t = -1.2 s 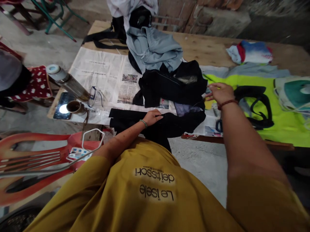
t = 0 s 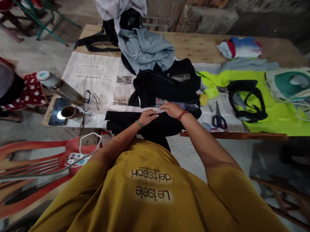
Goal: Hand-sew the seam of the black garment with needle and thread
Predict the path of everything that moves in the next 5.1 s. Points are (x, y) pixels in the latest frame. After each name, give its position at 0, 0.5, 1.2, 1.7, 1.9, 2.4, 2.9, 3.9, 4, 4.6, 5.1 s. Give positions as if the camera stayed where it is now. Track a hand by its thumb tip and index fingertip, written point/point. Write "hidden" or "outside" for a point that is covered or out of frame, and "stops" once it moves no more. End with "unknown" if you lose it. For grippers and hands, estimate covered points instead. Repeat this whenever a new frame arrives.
sewing needle with white thread: (161, 110) (161, 112) (160, 112) (160, 112) (160, 112) (160, 110) (159, 111) (157, 111) (157, 110) (156, 111) (168, 95)
right hand: (163, 109)/(159, 110) (163, 110)/(159, 113) (162, 111)/(159, 113) (162, 111)/(159, 113) (161, 111)/(158, 112) (158, 111)/(158, 108) (158, 107)/(158, 110) (157, 108)/(159, 113) (157, 107)/(159, 113) (156, 108)/(157, 114) (169, 98)/(165, 98)

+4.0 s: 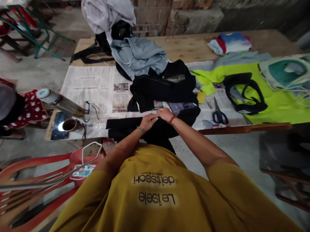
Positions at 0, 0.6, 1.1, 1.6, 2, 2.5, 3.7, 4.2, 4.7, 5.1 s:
sewing needle with white thread: (157, 113) (155, 114) (165, 98) (163, 118) (160, 120) (162, 118) (161, 121) stops
right hand: (156, 111)/(159, 116) (156, 112)/(157, 117) (166, 100)/(163, 101) (165, 120)/(162, 119) (160, 120)/(160, 120) stops

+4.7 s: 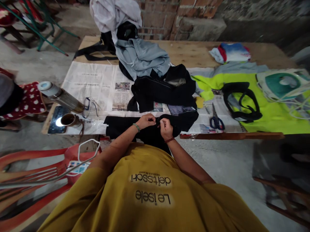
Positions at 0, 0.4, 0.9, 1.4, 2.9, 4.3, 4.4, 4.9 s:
right hand: (161, 121)/(160, 121) (161, 121)/(160, 121) (161, 121)/(160, 121) (160, 121)/(159, 121) (159, 118)/(158, 118) (160, 116)/(160, 117) (162, 114)/(162, 115) (159, 110)/(159, 110)

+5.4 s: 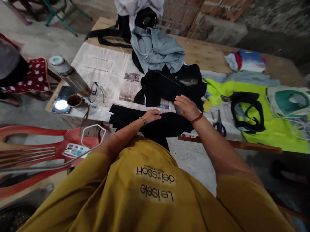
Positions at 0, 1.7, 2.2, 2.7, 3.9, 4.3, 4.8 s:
black garment: (160, 125) (159, 126) (160, 125) (159, 126) (154, 121) (160, 123) (161, 124)
sewing needle with white thread: (174, 102) hidden hidden hidden (171, 121) stops
left hand: (161, 117)/(160, 117) (161, 117)/(160, 117) (161, 117)/(160, 117) (161, 117)/(161, 117) (118, 113)/(121, 104) (154, 119)/(154, 119) (157, 119)/(158, 119)

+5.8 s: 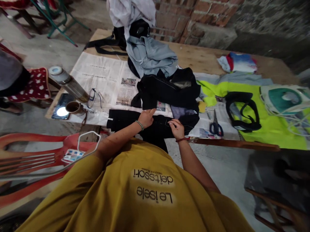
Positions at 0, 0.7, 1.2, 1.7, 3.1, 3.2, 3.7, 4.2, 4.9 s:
black garment: (158, 126) (158, 126) (157, 127) (155, 129) (154, 131) stops
sewing needle with white thread: (168, 122) (168, 122) (172, 119) (161, 124) (158, 122) stops
left hand: (151, 117)/(155, 112) (160, 118)/(160, 119) (158, 119)/(158, 119) (159, 120)/(160, 119) (157, 121)/(159, 119) (157, 121)/(160, 117) (157, 121)/(158, 121) stops
right hand: (170, 123)/(167, 123) (170, 123)/(167, 124) (173, 120)/(169, 119) (162, 125)/(159, 126) (159, 123)/(156, 124) stops

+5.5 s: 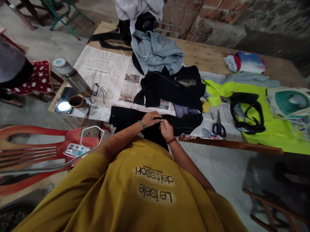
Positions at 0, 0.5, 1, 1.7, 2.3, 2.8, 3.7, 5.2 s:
sewing needle with white thread: (162, 121) (161, 120) (162, 118) (173, 111) (164, 114) stops
right hand: (161, 122)/(159, 121) (160, 122)/(159, 124) (161, 120)/(161, 125) (173, 110)/(171, 112) (163, 112)/(164, 113) (161, 111)/(162, 112) (159, 115)/(161, 112) (160, 112)/(162, 112)

